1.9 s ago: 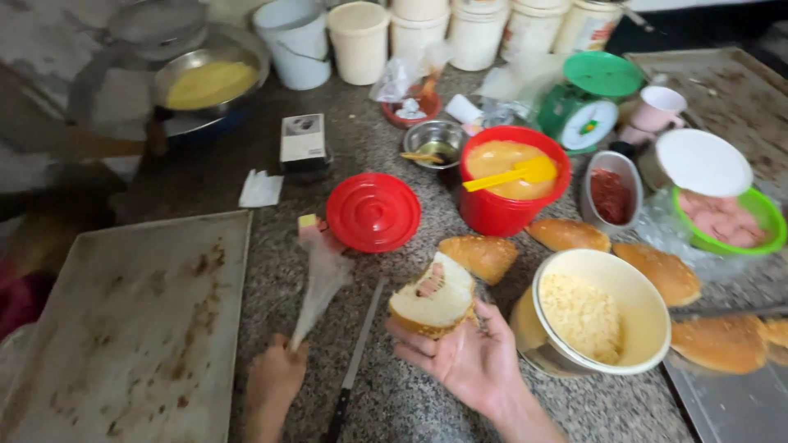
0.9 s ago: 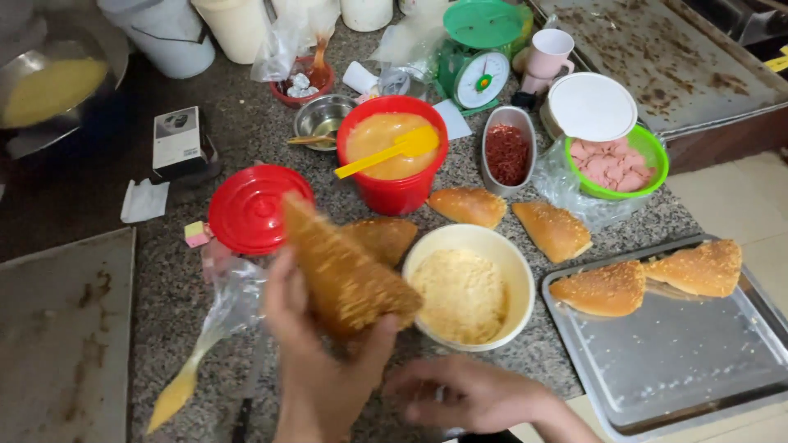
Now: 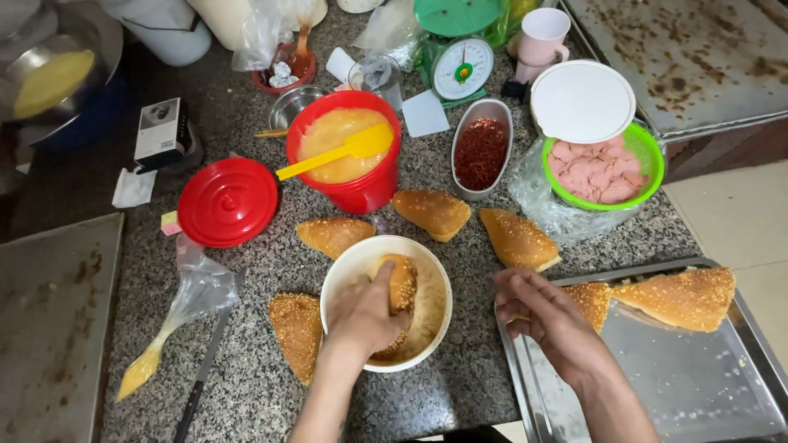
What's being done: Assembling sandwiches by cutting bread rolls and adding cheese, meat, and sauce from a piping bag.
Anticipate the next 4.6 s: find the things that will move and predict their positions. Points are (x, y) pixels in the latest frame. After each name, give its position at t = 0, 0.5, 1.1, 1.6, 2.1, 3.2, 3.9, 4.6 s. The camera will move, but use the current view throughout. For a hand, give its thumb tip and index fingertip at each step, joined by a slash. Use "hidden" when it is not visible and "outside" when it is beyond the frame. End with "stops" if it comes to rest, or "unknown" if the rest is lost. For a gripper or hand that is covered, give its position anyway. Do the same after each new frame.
triangular sesame bread roll: (398, 289) (400, 283) (408, 288) (397, 292) (322, 312) (343, 329) (356, 339) (314, 358)
left hand: (413, 319)/(391, 260) (411, 318)/(392, 251) (417, 323)/(404, 259) (405, 327)/(384, 253) (312, 349)/(293, 266) (334, 363)/(327, 284) (337, 375)/(333, 296) (297, 402)/(297, 320)
right hand: (513, 282)/(494, 282) (509, 282)/(492, 281) (504, 273)/(487, 274) (503, 269)/(487, 272) (387, 299)/(374, 286) (323, 314)/(325, 289) (358, 277)/(352, 280) (400, 297)/(382, 273)

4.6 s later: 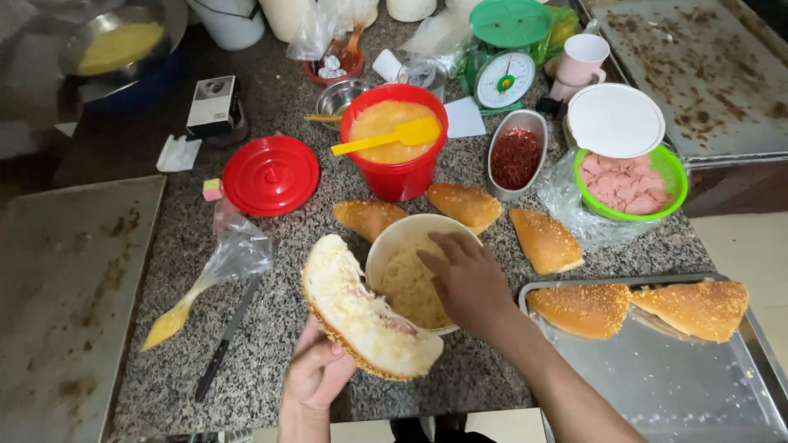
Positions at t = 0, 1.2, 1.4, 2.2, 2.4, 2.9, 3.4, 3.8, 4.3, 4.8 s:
triangular sesame bread roll: (361, 314) (608, 335) (648, 364) (698, 375) (699, 372) (670, 384) (677, 386) (697, 373) (704, 373) (720, 354)
left hand: (344, 350)/(345, 279) (625, 366)/(562, 310) (632, 413)/(600, 363) (689, 397)/(685, 386) (688, 394)/(683, 383) (664, 409)/(655, 392) (673, 412)/(661, 390) (696, 397)/(692, 375) (701, 405)/(676, 388) (495, 237)/(509, 193)
right hand: (435, 277)/(420, 252) (650, 380)/(639, 339) (708, 395)/(699, 353) (755, 381)/(739, 364) (751, 374)/(739, 362) (725, 390)/(718, 373) (734, 391)/(726, 376) (754, 378)/(747, 366) (765, 372)/(767, 364) (668, 271)/(657, 259)

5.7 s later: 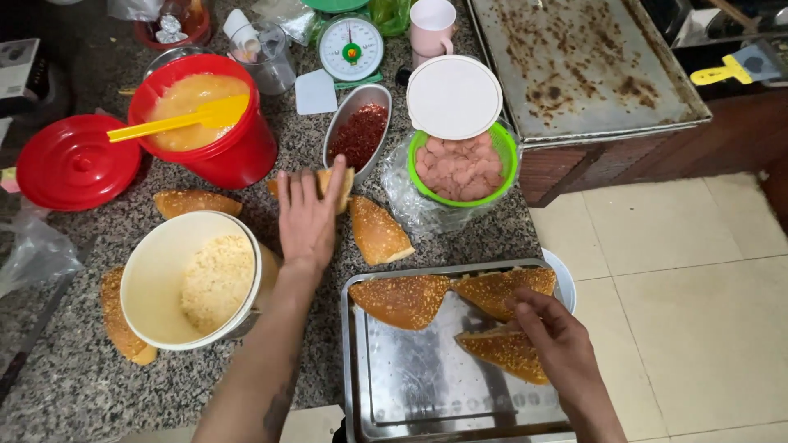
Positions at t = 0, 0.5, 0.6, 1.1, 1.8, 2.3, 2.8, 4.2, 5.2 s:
triangular sesame bread roll: (314, 186) (400, 357) (401, 357) (401, 349) stops
triangular sesame bread roll: (378, 231) (378, 231) (378, 231) (378, 231) (367, 224) (366, 219) (364, 218) (540, 417) (520, 410)
triangular sesame bread roll: (196, 203) (196, 203) (196, 203) (196, 203) (196, 203) (202, 212) (197, 211) (407, 432) (417, 409)
left hand: (310, 214)/(338, 154) (406, 413)/(456, 353) (407, 415)/(459, 347) (412, 408)/(461, 332) (33, 244)/outside (190, 233)/(225, 192) (187, 228)/(225, 191) outside/(461, 431) (411, 436)/(462, 380)
right hand: (521, 309)/(515, 293) (525, 327)/(517, 312) (524, 330)/(513, 317) (522, 339)/(512, 326) (357, 260)/(391, 208) (356, 255)/(393, 198) (361, 255)/(388, 193) outside/(555, 390) (547, 432)/(525, 380)

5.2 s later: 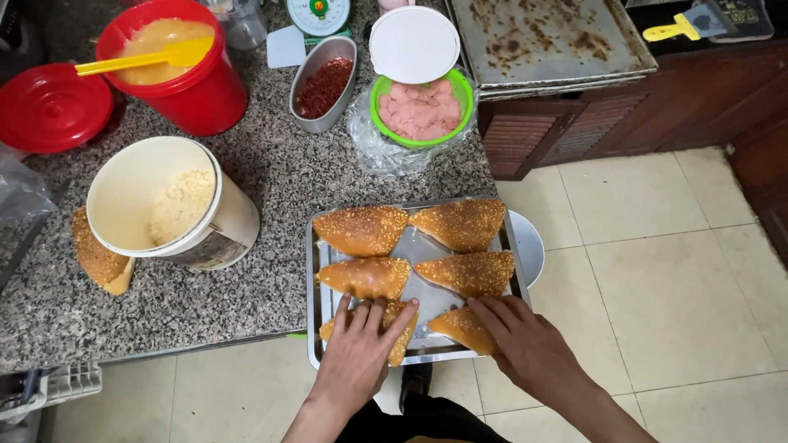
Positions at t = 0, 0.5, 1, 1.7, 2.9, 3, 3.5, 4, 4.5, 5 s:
piping bag with yellow sauce: (20, 191) (20, 191) (20, 191) (20, 191) (20, 191) (20, 191) (20, 191) (20, 191) (40, 230) outside
triangular sesame bread roll: (98, 252) (98, 252) (98, 252) (98, 252) (134, 246) (129, 249) outside outside outside outside
left hand: (370, 356)/(413, 298) (352, 334)/(340, 287) (373, 328)/(380, 288) (170, 346)/(154, 329) (68, 367)/(62, 354) (75, 358)/(64, 346) (28, 268)/(35, 244) outside (18, 271)/(1, 242) outside
right hand: (493, 348)/(473, 300) (541, 296)/(537, 280) (441, 310)/(442, 255) (401, 238)/(396, 225) (125, 225)/(176, 217) (125, 230)/(161, 219) (13, 160)/(27, 159) outside outside/(5, 160) (40, 195)/(16, 190)

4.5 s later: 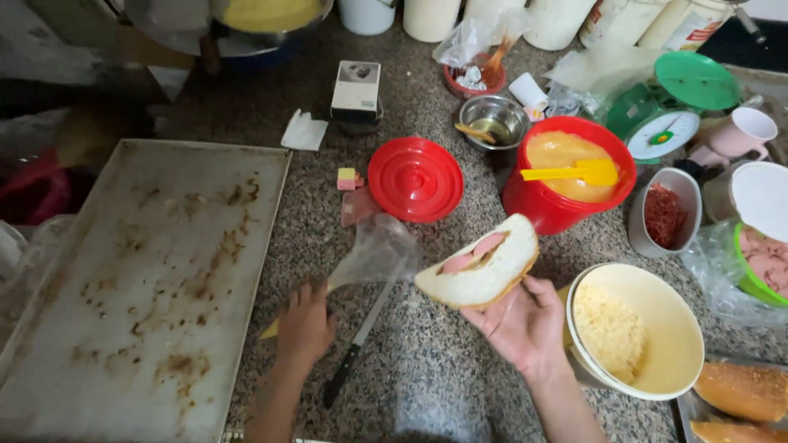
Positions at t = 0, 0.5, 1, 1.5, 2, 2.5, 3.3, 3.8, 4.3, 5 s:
piping bag with yellow sauce: (342, 273) (169, 246) (251, 290) (316, 354) (300, 376) (266, 375) (215, 367) (212, 391) (250, 222) (337, 277)
triangular sesame bread roll: (483, 267) (473, 282) (449, 306) (476, 295) (476, 288) (469, 288) (470, 282) (477, 280) (488, 281) (426, 279)
left hand: (336, 315)/(324, 282) (233, 266)/(246, 291) (302, 250)/(378, 306) (417, 301)/(467, 348) (448, 300)/(458, 370) (374, 304)/(424, 355) (297, 302)/(359, 348) (300, 326)/(361, 376) (307, 243)/(307, 283) (443, 324)/(389, 269)
right hand: (523, 278)/(490, 250) (508, 289)/(471, 273) (486, 312)/(451, 291) (479, 340)/(454, 308) (489, 331)/(449, 290) (494, 313)/(452, 287) (509, 294)/(479, 262) (516, 291)/(486, 258) (523, 294)/(484, 270) (473, 309)/(421, 293)

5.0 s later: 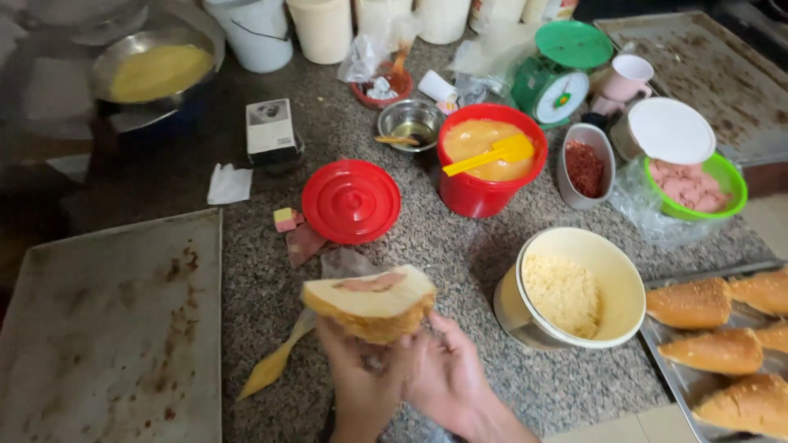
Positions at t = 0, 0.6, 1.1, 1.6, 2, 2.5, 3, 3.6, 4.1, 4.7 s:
triangular sesame bread roll: (371, 304) (522, 246) (607, 276) (581, 279) (585, 279) (577, 272) (595, 278) (543, 282) (552, 291) (562, 286)
left hand: (407, 337)/(342, 300) (547, 301)/(475, 211) (611, 310)/(591, 246) (588, 308)/(564, 255) (600, 313)/(570, 261) (588, 301)/(554, 249) (612, 308)/(577, 256) (551, 312)/(513, 248) (553, 323)/(513, 250) (563, 316)/(527, 250)
right hand: (431, 314)/(380, 314) (595, 332)/(571, 325) (670, 280)/(655, 282) (669, 275)/(653, 275) (664, 270)/(651, 270) (662, 263)/(646, 262) (678, 259)/(663, 259) (648, 262)/(633, 249) (642, 242)/(644, 240) (619, 274)/(600, 267)

